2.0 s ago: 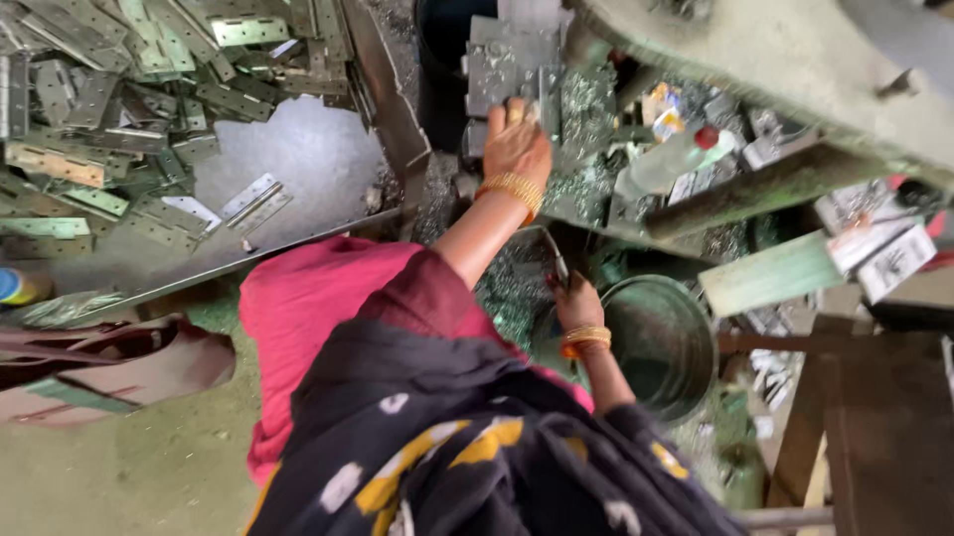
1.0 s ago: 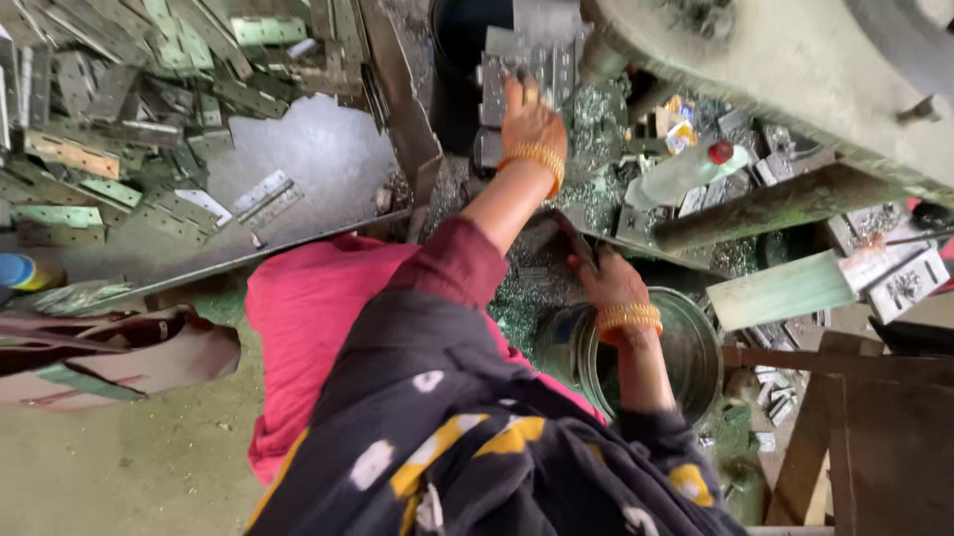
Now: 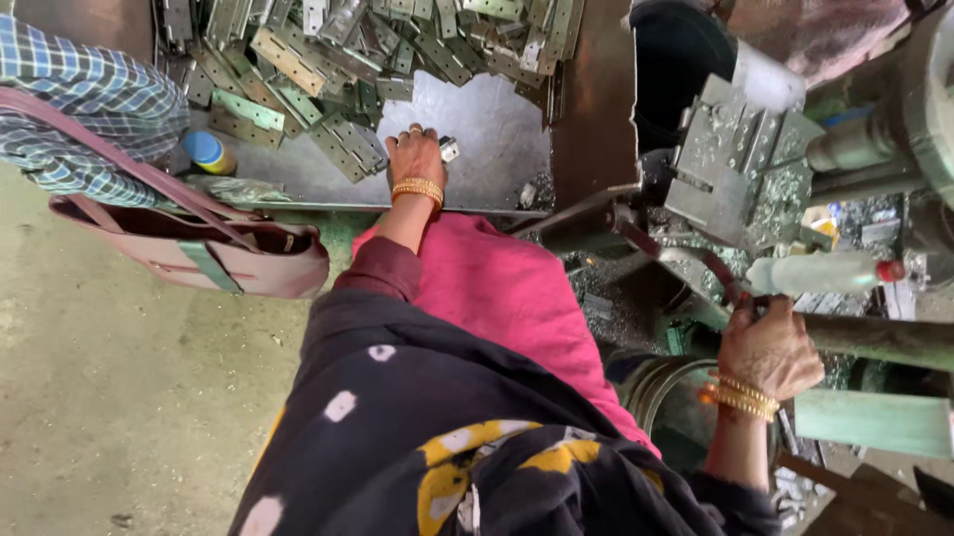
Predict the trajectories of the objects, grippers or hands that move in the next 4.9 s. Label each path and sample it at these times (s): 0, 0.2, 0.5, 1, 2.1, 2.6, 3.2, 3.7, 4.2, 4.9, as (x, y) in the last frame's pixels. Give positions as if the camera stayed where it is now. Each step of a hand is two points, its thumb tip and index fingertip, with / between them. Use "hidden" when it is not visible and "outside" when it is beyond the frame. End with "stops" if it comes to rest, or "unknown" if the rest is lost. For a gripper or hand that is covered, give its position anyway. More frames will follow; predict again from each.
bent metal lever handle: (713, 265) (723, 265) (697, 276) (686, 292) (664, 309) (675, 301) (709, 307) (687, 301) (662, 318) (677, 299)
steel hinge: (750, 137) (750, 137) (750, 137) (750, 137) (791, 85) (787, 70) hidden hidden hidden hidden
steel hinge: (443, 149) (462, 144) (652, 226) (741, 182) (742, 145) (746, 127) (770, 72) stops
left hand: (432, 164)/(431, 146) (453, 143)/(457, 125) (625, 195)/(626, 192) (704, 225)/(688, 223) (720, 186)/(708, 179) (712, 191)/(711, 176) (752, 209)/(745, 201) (718, 217)/(707, 203) (717, 221)/(704, 213) (721, 199)/(704, 196)
right hand: (746, 294)/(767, 321) (729, 320)/(761, 328) (697, 330)/(713, 330) (674, 332)/(694, 331) (654, 336)/(662, 340) (667, 342)/(682, 340) (707, 327)/(723, 320) (673, 327)/(687, 332) (672, 343)/(679, 348) (666, 341)/(671, 343)

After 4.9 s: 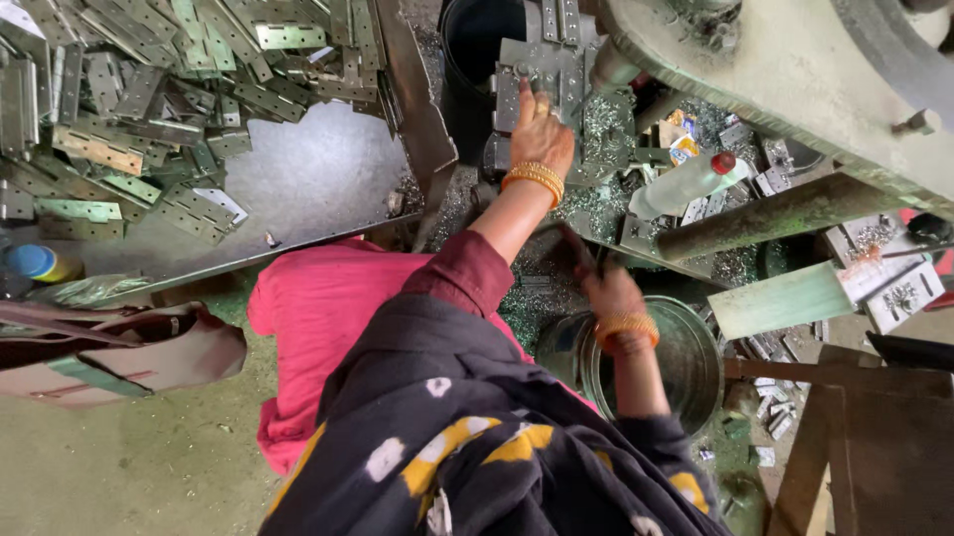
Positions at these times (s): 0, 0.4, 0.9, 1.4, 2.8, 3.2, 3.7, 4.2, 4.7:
bent metal lever handle: (577, 246) (576, 248) (584, 241) (587, 224) (594, 229) (587, 238) (583, 256) (578, 253) (568, 263)
steel hinge: hidden hidden (420, 133) (345, 171) (390, 173) stops
left hand: (562, 143)/(550, 145) (562, 135)/(550, 131) (421, 142)/(413, 130) (333, 184)/(320, 170) (567, 175)/(560, 166) (571, 169)/(560, 167) (566, 160)/(559, 155) (562, 143)/(551, 145) (573, 119)/(562, 116)
right hand: (579, 287)/(588, 288) (576, 289)/(586, 290) (626, 264)/(640, 254) (649, 249)/(653, 243) (599, 238)/(624, 226) (587, 253)/(616, 233) (579, 281)/(586, 288) stops

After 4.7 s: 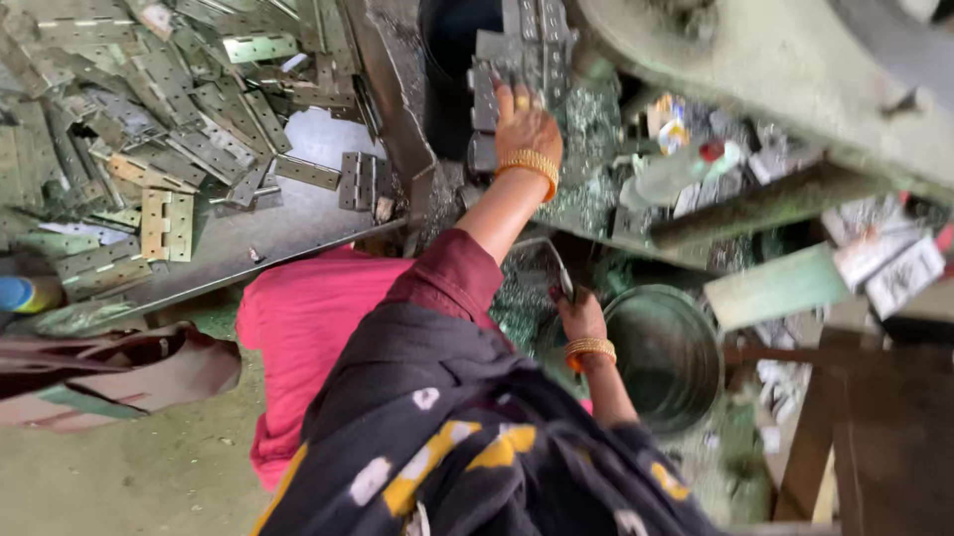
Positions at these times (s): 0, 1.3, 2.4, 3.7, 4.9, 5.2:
bent metal lever handle: (558, 261) (577, 251) (562, 258) (572, 245) (584, 247) (582, 251)
left hand: (548, 117)/(537, 114) (554, 171)/(542, 161) (543, 137)/(535, 129) (357, 189)/(351, 163) (561, 176)/(548, 178) (562, 170)/(548, 168)
right hand: (570, 284)/(578, 282) (580, 272)/(594, 269) (574, 284)/(582, 276) (574, 283)/(584, 285) (587, 273)/(600, 269) (584, 279)/(595, 274)

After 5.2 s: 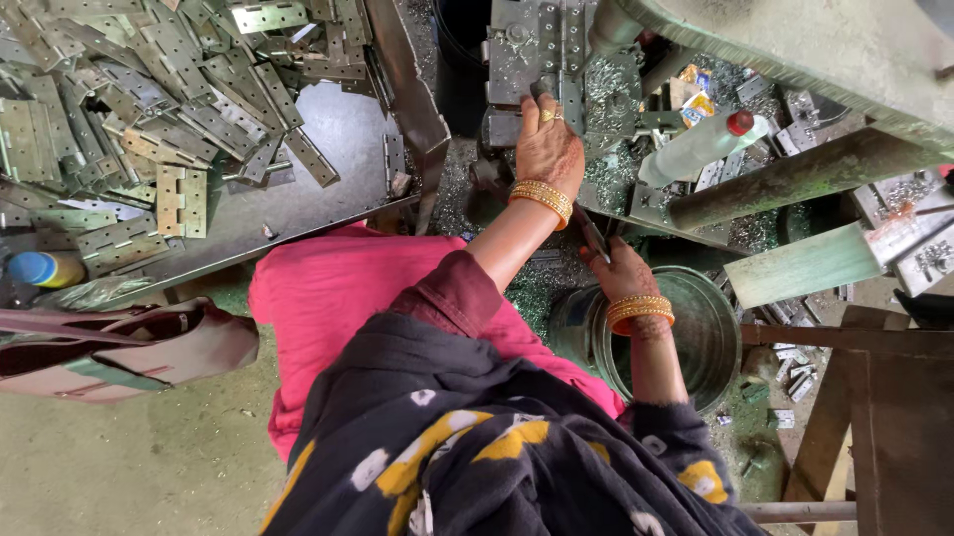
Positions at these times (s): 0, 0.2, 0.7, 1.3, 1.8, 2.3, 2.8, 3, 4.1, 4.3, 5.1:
bent metal lever handle: (587, 229) (575, 239) (583, 241) (581, 214) (584, 220) (591, 223) (583, 238) (588, 224) (579, 236) (569, 237) (576, 222)
steel hinge: (394, 153) (394, 153) (394, 153) (394, 153) (394, 153) (394, 153) (394, 153) (394, 153) (394, 153) (394, 153) (388, 129)
left hand: (567, 143)/(552, 141) (567, 144)/(552, 139) (561, 118)/(553, 104) (552, 86)/(546, 86) (562, 160)/(575, 135) (576, 165)/(568, 156) (570, 136)/(560, 123) (564, 138)/(554, 123) (561, 111)/(556, 99) (560, 103)/(549, 83) (390, 134)/(381, 135)
right hand: (588, 259)/(600, 254) (583, 266)/(592, 262) (588, 260)/(599, 262) (585, 256)/(594, 257) (603, 250)/(606, 237) (596, 246)/(606, 235) (588, 252)/(604, 253) (584, 255)/(595, 259) (584, 260)/(588, 262) (585, 262)/(590, 259) (587, 260)/(599, 267)

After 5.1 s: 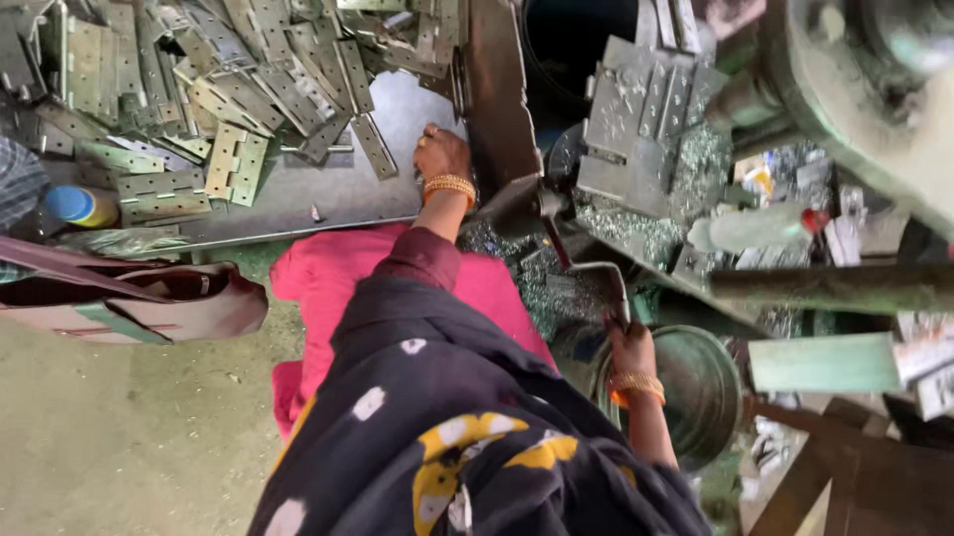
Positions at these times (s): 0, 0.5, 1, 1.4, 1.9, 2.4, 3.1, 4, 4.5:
bent metal lever handle: (616, 280) (631, 269) (673, 272) stops
steel hinge: (447, 141) (400, 136) (514, 247) (581, 261) (634, 255) (621, 268) (625, 277) outside outside
left hand: (447, 146)/(436, 144) (401, 154)/(402, 143) (511, 246)/(510, 238) (578, 240)/(570, 236) (602, 228)/(596, 222) (615, 256)/(610, 258) (621, 264)/(604, 260) (614, 288)/(607, 279) (608, 300)/(600, 294)
right hand: (616, 319)/(624, 327) (635, 302)/(669, 299) (510, 270)/(521, 234) (576, 267)/(575, 245) (593, 265)/(628, 225) (606, 277)/(594, 256) (607, 279)/(594, 254) (924, 333)/(926, 287) (934, 334)/(916, 289)

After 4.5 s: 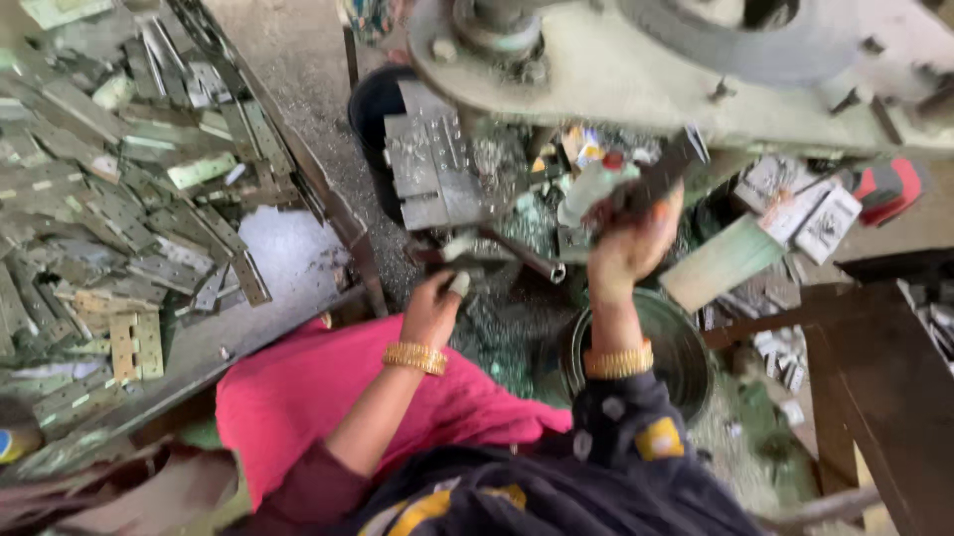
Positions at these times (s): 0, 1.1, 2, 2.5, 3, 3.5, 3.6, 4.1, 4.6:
bent metal lever handle: (510, 246) (510, 246) (491, 238) (504, 270) (498, 273) (498, 257) (497, 245) stops
steel hinge: (668, 168) (453, 245) (439, 157) (437, 147) (423, 127) (421, 96) (419, 97) hidden hidden
left hand: (466, 269)/(467, 269) (431, 231)/(440, 235) (451, 188)/(440, 185) (448, 177)/(439, 176) (440, 163)/(430, 154) (440, 151)/(433, 130) (442, 160)/(432, 142) (475, 183)/(470, 183) (462, 199)/(449, 194)
right hand: (658, 160)/(634, 137) (487, 248)/(462, 251) (515, 275)/(526, 262) (520, 295)/(533, 290) (517, 295)/(532, 289) (513, 292)/(526, 285) (517, 281)/(527, 272) (514, 263)/(520, 253) (512, 263)/(525, 248)

